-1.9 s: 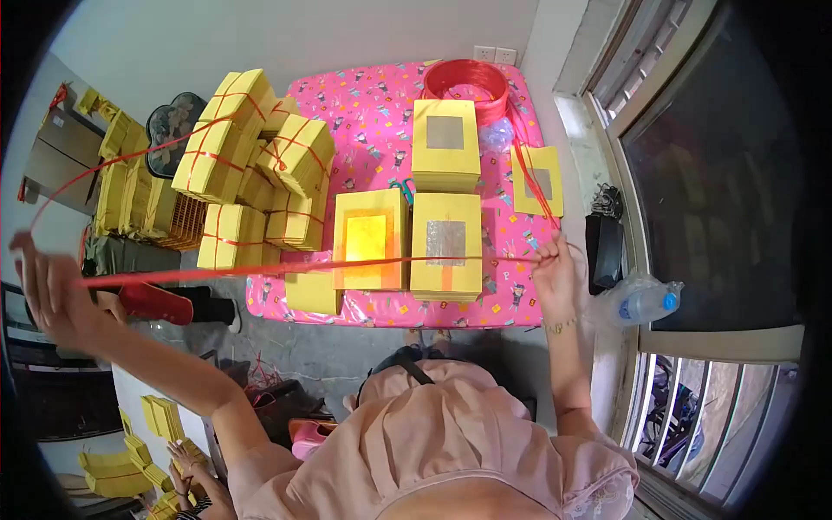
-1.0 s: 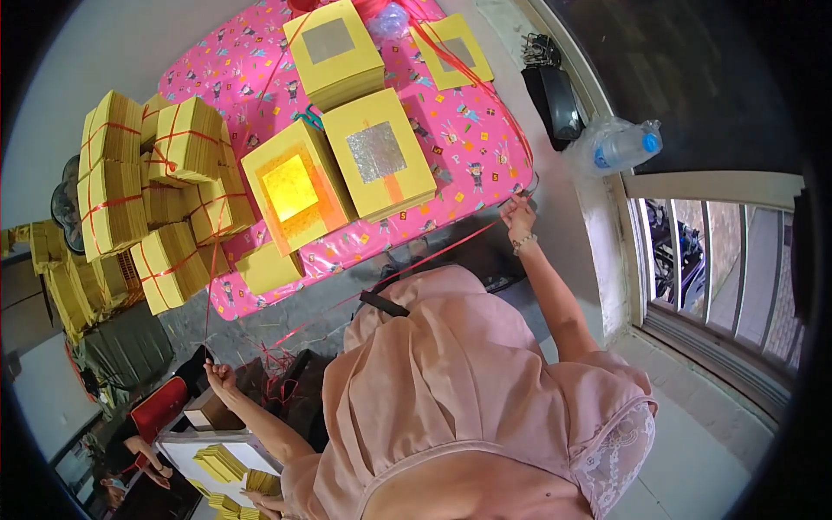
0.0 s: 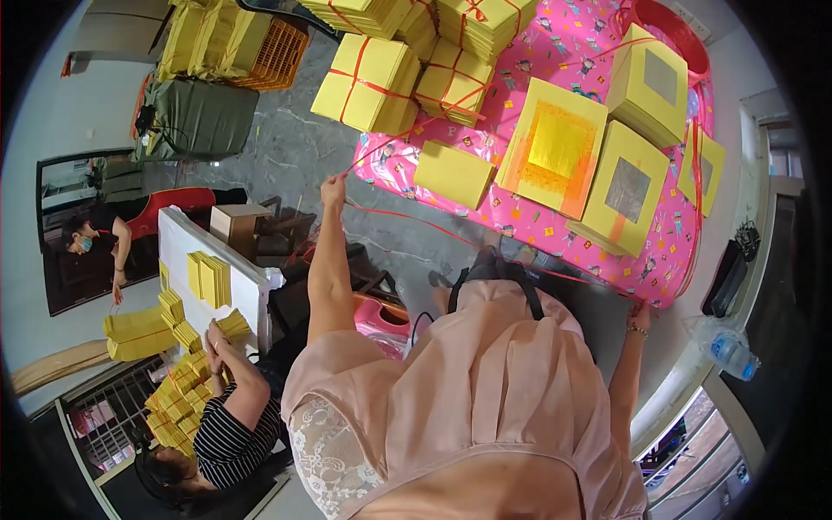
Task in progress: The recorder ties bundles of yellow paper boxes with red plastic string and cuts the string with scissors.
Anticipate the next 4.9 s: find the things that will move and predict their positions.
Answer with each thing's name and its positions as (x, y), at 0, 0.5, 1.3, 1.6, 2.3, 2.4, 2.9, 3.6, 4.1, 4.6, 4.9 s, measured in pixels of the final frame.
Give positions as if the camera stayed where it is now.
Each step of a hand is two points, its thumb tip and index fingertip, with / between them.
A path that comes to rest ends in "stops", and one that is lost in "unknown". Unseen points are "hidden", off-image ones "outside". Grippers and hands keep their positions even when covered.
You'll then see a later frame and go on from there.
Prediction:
red plastic string: (462, 239) (477, 236) (394, 182) (401, 195) (441, 200) (436, 203) (443, 205) (521, 190) (530, 239) (470, 251) (497, 236)
left hand: (348, 172)/(347, 170) (353, 170)/(356, 173) (347, 181)/(357, 180) (334, 179)/(339, 176) (382, 171)/(380, 172) (379, 171)/(377, 172) (382, 171)/(376, 165) (445, 223)/(459, 211) (290, 286)/(333, 266) (262, 273)/(274, 266) (396, 211)/(391, 193)
right hand: (650, 304)/(645, 306) (654, 309)/(648, 310) (442, 187)/(436, 167) (468, 213)/(473, 209) (488, 223)/(488, 220) (487, 223)/(487, 220) (487, 228)/(487, 225) (440, 236)/(438, 229) (402, 284)/(393, 237) (637, 234)/(650, 252) (538, 227)/(559, 231)

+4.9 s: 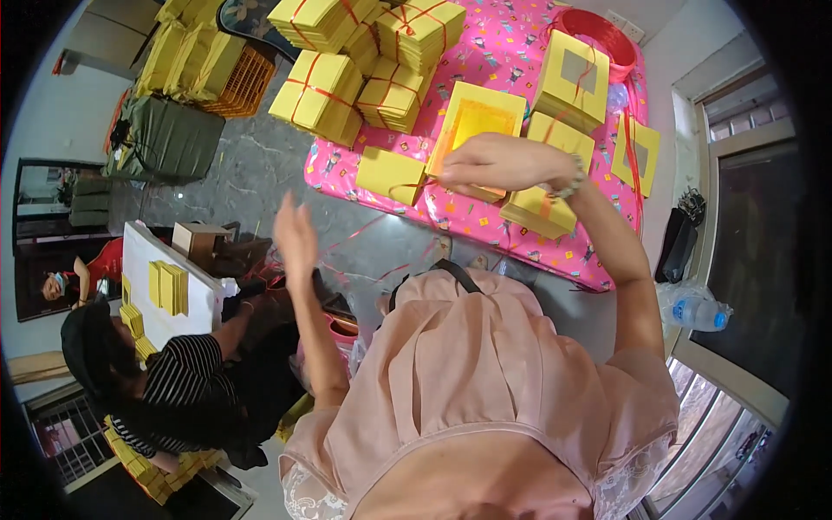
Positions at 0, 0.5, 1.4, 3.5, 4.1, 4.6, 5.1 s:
red plastic string: (410, 192) (420, 181) (464, 174) (380, 162) (423, 198) (407, 198) (450, 176)
left hand: (322, 195)/(317, 181) (341, 235)/(349, 241) (405, 232)/(405, 222) (163, 158)/(179, 153) (390, 195)/(385, 178) (307, 272)/(318, 280) (448, 192)/(446, 180)
right hand: (445, 176)/(469, 184) (495, 145)/(519, 158) (519, 158)/(531, 164) (527, 156)/(543, 184) (447, 178)/(470, 185) (509, 132)/(528, 145) (458, 165)/(473, 173)

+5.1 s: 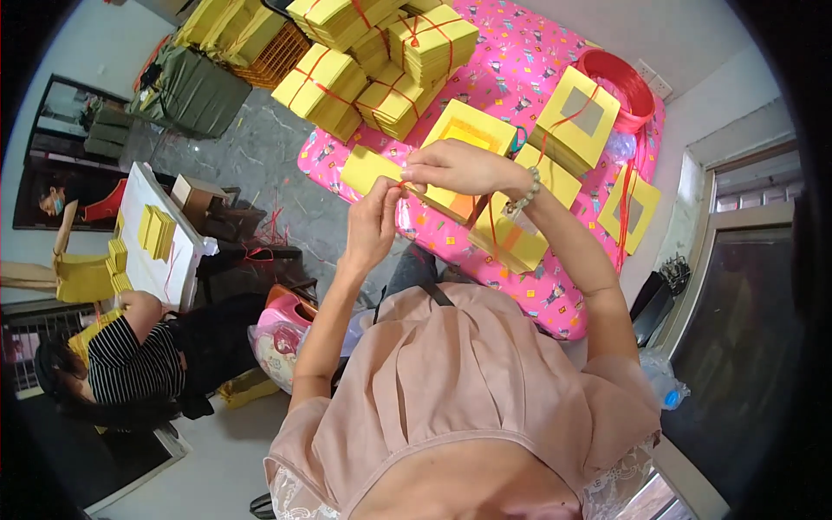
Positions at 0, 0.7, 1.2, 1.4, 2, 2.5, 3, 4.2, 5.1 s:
red plastic string: (402, 186) (413, 174) (434, 171) (427, 160) (437, 136) (372, 188) (361, 225) (379, 200) (404, 201)
left hand: (399, 201)/(401, 189) (310, 198)/(303, 180) (419, 188)/(423, 186) (413, 178)/(421, 179) (440, 158)/(439, 161) (322, 113)/(339, 129) (239, 223)/(245, 233) (280, 243)/(286, 256) (374, 216)/(373, 196)
right hand: (406, 177)/(425, 187) (463, 166)/(477, 167) (459, 158)/(469, 159) (453, 139)/(462, 147) (449, 120)/(433, 126) (377, 170)/(360, 193) (462, 204)/(478, 221) (466, 174)/(482, 189) (445, 186)/(460, 190)

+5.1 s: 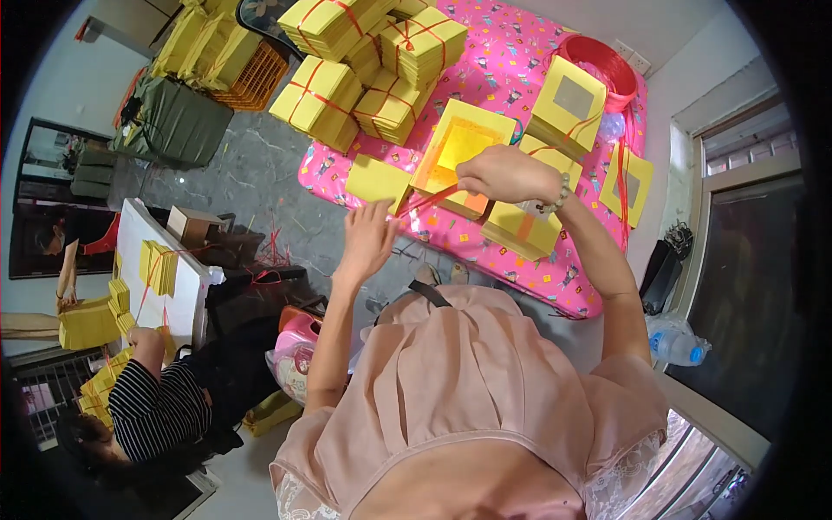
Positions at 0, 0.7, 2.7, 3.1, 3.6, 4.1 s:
red plastic string: (424, 203) (433, 156) (379, 215) (403, 205) (420, 208) (429, 206)
left hand: (394, 222)/(390, 202) (432, 169)/(439, 170) (302, 236)/(300, 236) (360, 226)/(363, 224) (418, 210)/(418, 191) (436, 206)/(433, 196)
right hand: (465, 184)/(478, 185) (463, 138)/(465, 140) (448, 192)/(466, 199) (452, 193)/(465, 200) (427, 200)/(440, 197) (440, 201)/(455, 199)

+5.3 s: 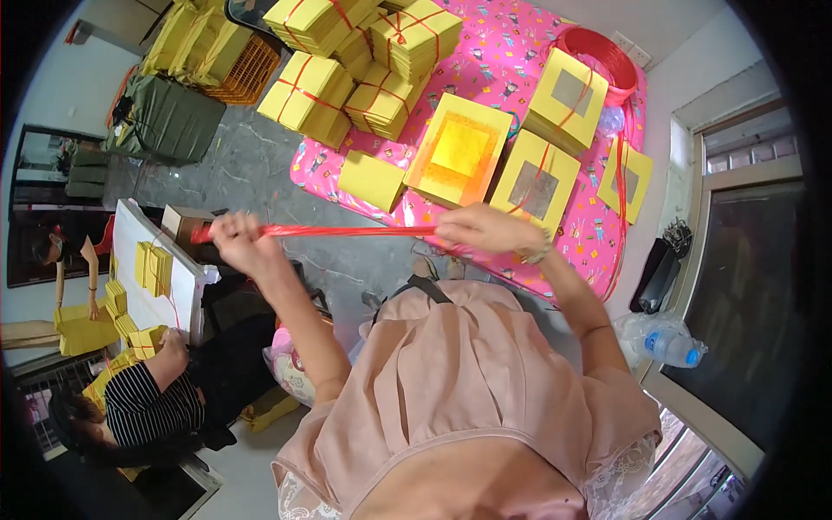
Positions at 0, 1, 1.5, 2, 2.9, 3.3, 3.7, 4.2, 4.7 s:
red plastic string: (351, 231) (386, 215) (400, 210) (412, 210) (435, 184) (435, 152) (420, 159) (350, 237) (404, 230)
left hand: (218, 218)/(228, 229) (294, 239)/(301, 245) (347, 211)/(346, 238) (352, 206)/(344, 195) (437, 192)/(439, 200) (432, 171)/(442, 174) (421, 169)/(425, 154) (218, 240)/(224, 249) (390, 200)/(401, 225)
right hand: (442, 232)/(453, 243) (468, 209)/(482, 216) (453, 204)/(467, 204) (453, 196)/(465, 191) (453, 175)/(462, 173) (451, 145)/(443, 146) (438, 159)/(417, 149) (466, 220)/(477, 230) (400, 227)/(413, 228)

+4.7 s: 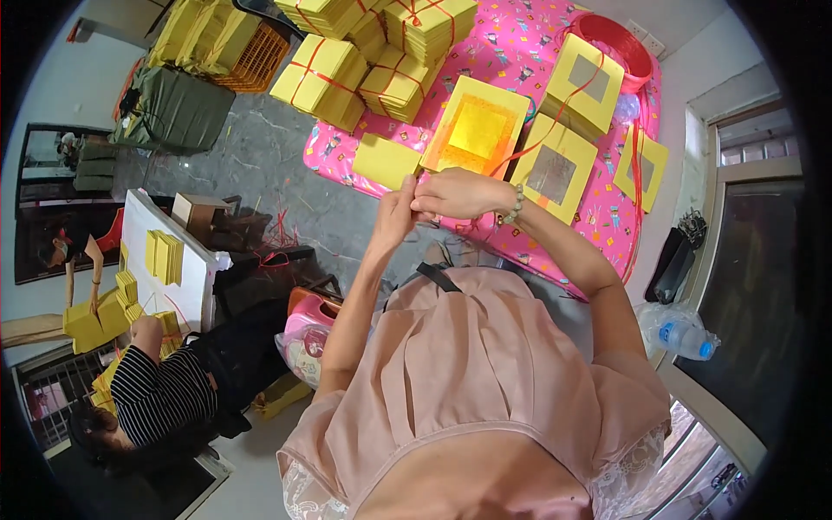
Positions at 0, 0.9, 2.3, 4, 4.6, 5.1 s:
red plastic string: (422, 212) (424, 198) (459, 158) (387, 224) (401, 190) (405, 187)
left hand: (409, 182)/(419, 208) (386, 187)/(382, 217) (454, 175)/(457, 197) (299, 213)/(294, 210) (340, 193)/(343, 221) (321, 197)/(322, 195)
right hand: (419, 208)/(432, 210) (463, 197)/(473, 197) (490, 156)/(487, 153) (450, 197)/(461, 200) (451, 188)/(464, 186) (456, 173)/(474, 172)

